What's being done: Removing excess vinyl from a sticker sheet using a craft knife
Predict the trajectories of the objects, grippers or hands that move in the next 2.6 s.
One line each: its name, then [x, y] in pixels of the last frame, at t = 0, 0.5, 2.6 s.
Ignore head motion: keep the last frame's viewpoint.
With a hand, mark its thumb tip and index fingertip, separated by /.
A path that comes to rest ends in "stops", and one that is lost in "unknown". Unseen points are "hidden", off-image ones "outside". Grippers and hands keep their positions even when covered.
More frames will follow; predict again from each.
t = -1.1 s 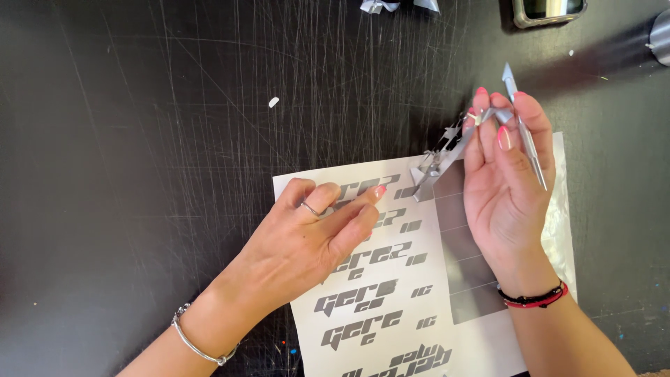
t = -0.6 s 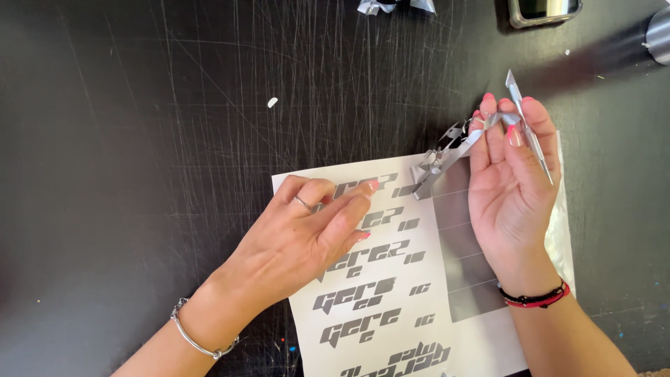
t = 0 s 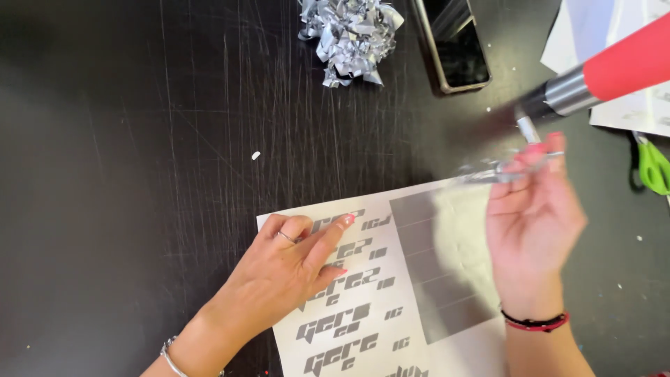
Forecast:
silver craft knife: [536, 145] hidden [583, 241]
strip of excess silver vinyl: [498, 171] outside hidden
left hand: [348, 269]/[347, 214] [324, 256]/[323, 207] [285, 222]/[278, 181]
right hand: [544, 163]/[553, 139] outside [556, 347]/outside

